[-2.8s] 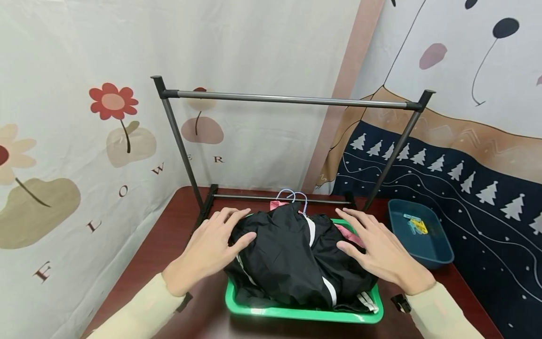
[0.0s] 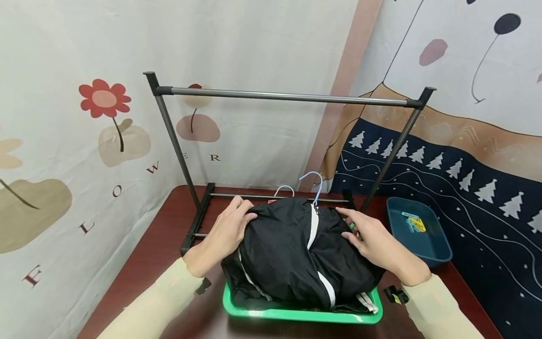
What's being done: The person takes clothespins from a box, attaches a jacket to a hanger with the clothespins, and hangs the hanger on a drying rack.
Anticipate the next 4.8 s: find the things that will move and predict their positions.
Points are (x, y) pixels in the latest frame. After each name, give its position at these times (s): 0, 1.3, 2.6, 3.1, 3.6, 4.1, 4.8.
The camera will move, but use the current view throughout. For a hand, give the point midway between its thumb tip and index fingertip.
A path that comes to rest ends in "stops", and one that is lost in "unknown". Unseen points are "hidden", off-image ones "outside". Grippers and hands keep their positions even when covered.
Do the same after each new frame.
left hand: (248, 217) (235, 212) (249, 213) (248, 216) (245, 217) (242, 217) (239, 219)
right hand: (333, 222) (345, 228) (348, 221) (348, 222) (346, 219) (350, 218) (364, 209)

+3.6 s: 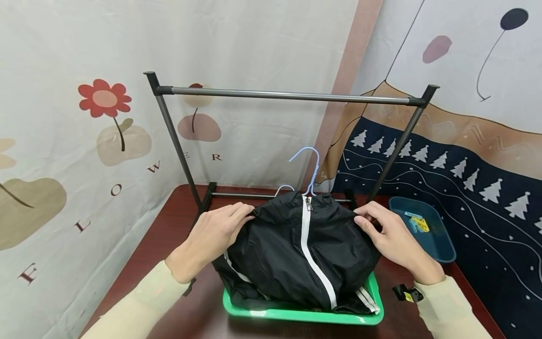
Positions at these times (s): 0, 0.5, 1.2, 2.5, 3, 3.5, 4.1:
left hand: (245, 217) (242, 217) (239, 219) (237, 220) stops
right hand: (347, 219) (352, 219) (366, 209) (381, 201) (392, 203) (397, 206) (403, 212)

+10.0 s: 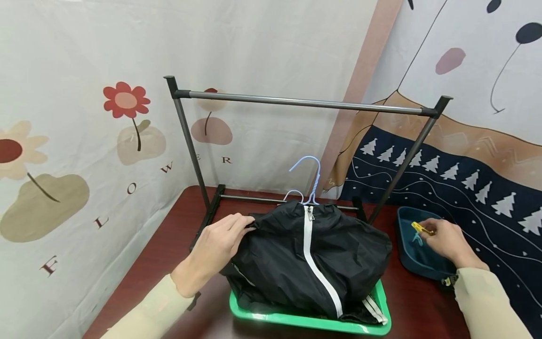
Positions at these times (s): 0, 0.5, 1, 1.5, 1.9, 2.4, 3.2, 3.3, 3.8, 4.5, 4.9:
yellow clothespin: (420, 229) (419, 225) (418, 224) (414, 223) (412, 225) (410, 227) (400, 225) (399, 224) (391, 220) (372, 220) (359, 220)
right hand: (415, 231) (413, 228) (409, 225) (406, 225) (403, 226) (400, 228) (394, 228) (392, 227) (385, 222) (369, 220) (355, 222)

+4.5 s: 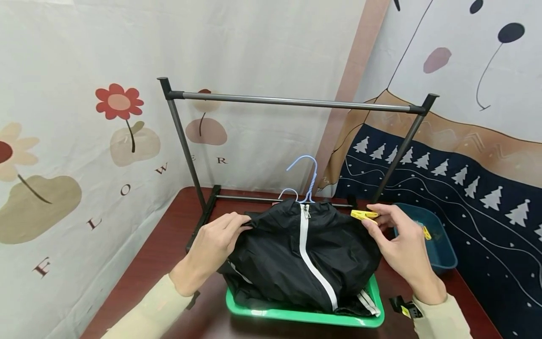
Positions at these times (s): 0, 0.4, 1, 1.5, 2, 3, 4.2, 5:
yellow clothespin: (364, 216) (351, 216) (343, 218) (332, 216) (318, 218) (282, 212) (265, 212) (261, 216)
right hand: (361, 216) (348, 218) (338, 218) (330, 217) (311, 216) (274, 213) (255, 206) (248, 210)

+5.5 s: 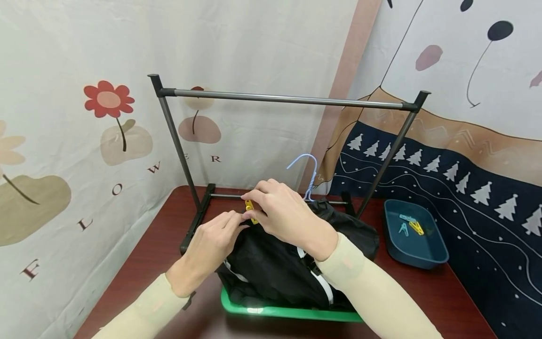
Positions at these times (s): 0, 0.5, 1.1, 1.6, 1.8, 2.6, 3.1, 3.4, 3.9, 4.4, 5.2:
right hand: (238, 207) (241, 207) (261, 206) (278, 205) (287, 203) (325, 192) (344, 185) (352, 183) (364, 183) (372, 187) (382, 196)

